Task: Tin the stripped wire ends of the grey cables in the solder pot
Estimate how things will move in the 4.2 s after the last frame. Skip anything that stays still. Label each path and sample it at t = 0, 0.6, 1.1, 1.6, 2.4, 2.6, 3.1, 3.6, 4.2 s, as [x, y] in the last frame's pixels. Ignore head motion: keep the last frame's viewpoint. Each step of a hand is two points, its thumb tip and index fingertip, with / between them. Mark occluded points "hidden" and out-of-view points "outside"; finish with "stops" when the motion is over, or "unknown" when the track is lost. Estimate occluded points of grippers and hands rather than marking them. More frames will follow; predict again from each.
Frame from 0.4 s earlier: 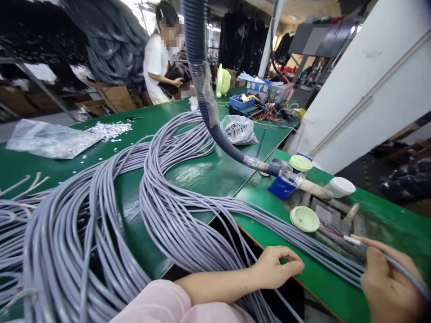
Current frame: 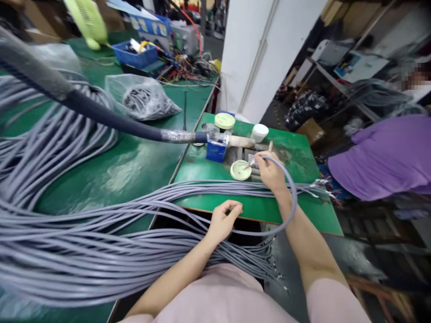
grey cable with stripped wire ends: [292, 184] [279, 189] [280, 190] [293, 181] [279, 176] [287, 177] [273, 252] [277, 262] [278, 263]
left hand: [241, 205]/[242, 207] [241, 207]/[242, 208] [241, 206]/[242, 209] [241, 206]/[242, 208] [241, 206]/[242, 208] [241, 206]/[242, 208] [256, 217]/[261, 211] [261, 223]/[266, 226] [261, 220]/[264, 229]
right hand: [257, 156]/[254, 159] [245, 159]/[243, 163] [246, 160]/[243, 163] [272, 148]/[268, 151] [265, 146]/[261, 149] [269, 146]/[265, 149] [259, 230]/[255, 228] [263, 238]/[259, 238] [263, 237]/[262, 237]

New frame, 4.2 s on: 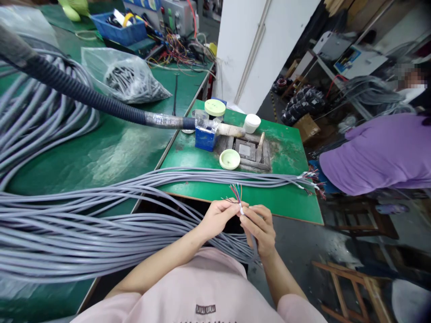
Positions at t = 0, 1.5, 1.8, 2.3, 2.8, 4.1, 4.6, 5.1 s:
grey cable with stripped wire ends: [254, 244] [252, 254] [253, 253] [247, 229] [281, 241] hidden hidden hidden
grey cable with stripped wire ends: hidden hidden hidden hidden hidden hidden [274, 185] [281, 206]
left hand: [242, 205]/[245, 214] [235, 204]/[235, 214] [235, 204]/[233, 214] [243, 211]/[234, 218] [246, 212]/[247, 210] [264, 186]/[260, 185] [267, 188]/[264, 187] [276, 209]/[271, 202]
right hand: [244, 222]/[240, 220] [238, 234]/[232, 228] [241, 234]/[239, 225] [238, 223]/[236, 227] [271, 230]/[269, 241] [254, 232]/[252, 231] [273, 212]/[265, 206] unknown

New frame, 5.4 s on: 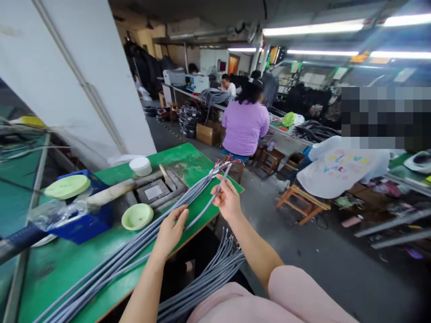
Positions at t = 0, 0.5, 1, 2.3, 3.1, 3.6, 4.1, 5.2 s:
grey cable with stripped wire ends: [205, 209] [213, 209] [194, 257] [192, 263] [190, 262] [189, 261] [189, 251] [199, 231]
left hand: [190, 210]/[190, 207] [189, 215]/[192, 210] [180, 245]/[189, 247] [160, 242]/[163, 246] [157, 249]/[161, 250] [159, 246]/[160, 251] [168, 248]/[169, 252] [133, 262]/[135, 266]
right hand: [220, 180]/[216, 177] [213, 214]/[206, 213] [195, 268]/[194, 272] [179, 255]/[185, 269] [178, 255]/[181, 266] [178, 258]/[183, 268] [168, 246]/[164, 249] [158, 224]/[169, 227]

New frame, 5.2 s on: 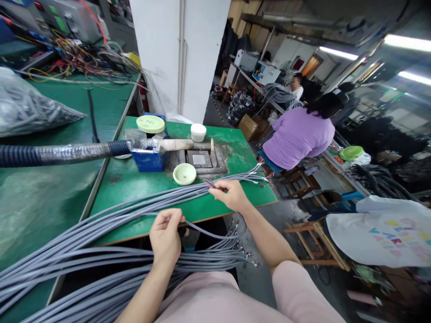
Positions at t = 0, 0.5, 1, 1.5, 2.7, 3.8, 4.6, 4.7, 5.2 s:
grey cable with stripped wire ends: [241, 218] [232, 202] [228, 216] [211, 206] [232, 204] [235, 194] [238, 190] [241, 192] [224, 230]
left hand: [180, 211]/[178, 214] [197, 215]/[198, 218] [188, 209]/[189, 208] [181, 205]/[185, 206] [201, 215]/[203, 213] [202, 214]/[204, 213] [201, 214]/[204, 213] [201, 213]/[204, 212] [198, 204]/[196, 200]
right hand: [208, 191]/[214, 199] [187, 172]/[193, 177] [182, 182]/[192, 189] [186, 203]/[188, 208] [188, 171]/[192, 174] [206, 158]/[208, 160] [209, 159]/[212, 163] [210, 163]/[215, 169] [197, 201]/[203, 209]

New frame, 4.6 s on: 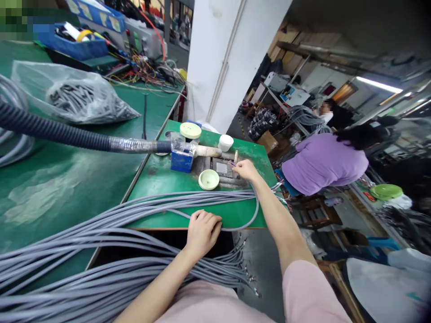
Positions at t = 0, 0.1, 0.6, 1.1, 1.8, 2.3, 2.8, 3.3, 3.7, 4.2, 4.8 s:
grey cable with stripped wire ends: [257, 206] [261, 210] [244, 244] [246, 242] [239, 247] [235, 257] [228, 261] [227, 262] [222, 252] [230, 246] [230, 246]
left hand: [220, 222]/[223, 222] [220, 221]/[223, 221] [223, 212]/[220, 208] [217, 210]/[214, 212] [226, 217]/[232, 220] [232, 228]/[233, 236] [229, 234]/[232, 239] [225, 230]/[230, 236] [216, 222]/[221, 226] [224, 224]/[226, 230] [224, 221]/[225, 223]
right hand: [234, 170]/[236, 174] [236, 174]/[239, 180] [222, 209]/[225, 218] [223, 214]/[220, 216] [229, 223]/[225, 214] [227, 211]/[225, 214] [251, 196]/[248, 198] [223, 211]/[223, 213] [222, 208]/[220, 207] [220, 209]/[220, 213] [222, 204]/[223, 212]

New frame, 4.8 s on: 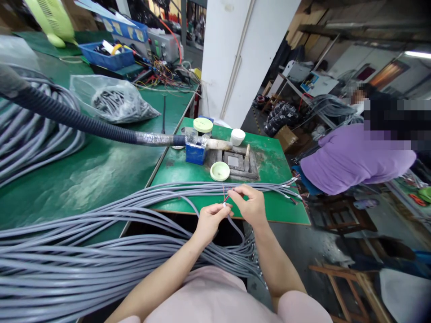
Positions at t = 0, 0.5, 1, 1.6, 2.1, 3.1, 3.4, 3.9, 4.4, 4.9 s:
grey cable with stripped wire ends: [236, 230] [234, 225] [230, 228] [232, 232] [232, 231] [273, 194] [269, 184] [264, 184] [262, 183] [270, 183]
left hand: [232, 207]/[233, 210] [226, 202]/[228, 203] [217, 199]/[218, 199] [218, 200]/[217, 202] [216, 200]/[217, 200] [228, 212]/[229, 208] stops
right hand: [230, 190]/[231, 198] [234, 194]/[230, 193] [227, 220]/[219, 209] [220, 223]/[213, 212] [219, 222]/[212, 212] [245, 172]/[239, 169] [235, 161]/[231, 161] [229, 161]/[225, 165] [227, 161]/[223, 165] [238, 156]/[233, 158]

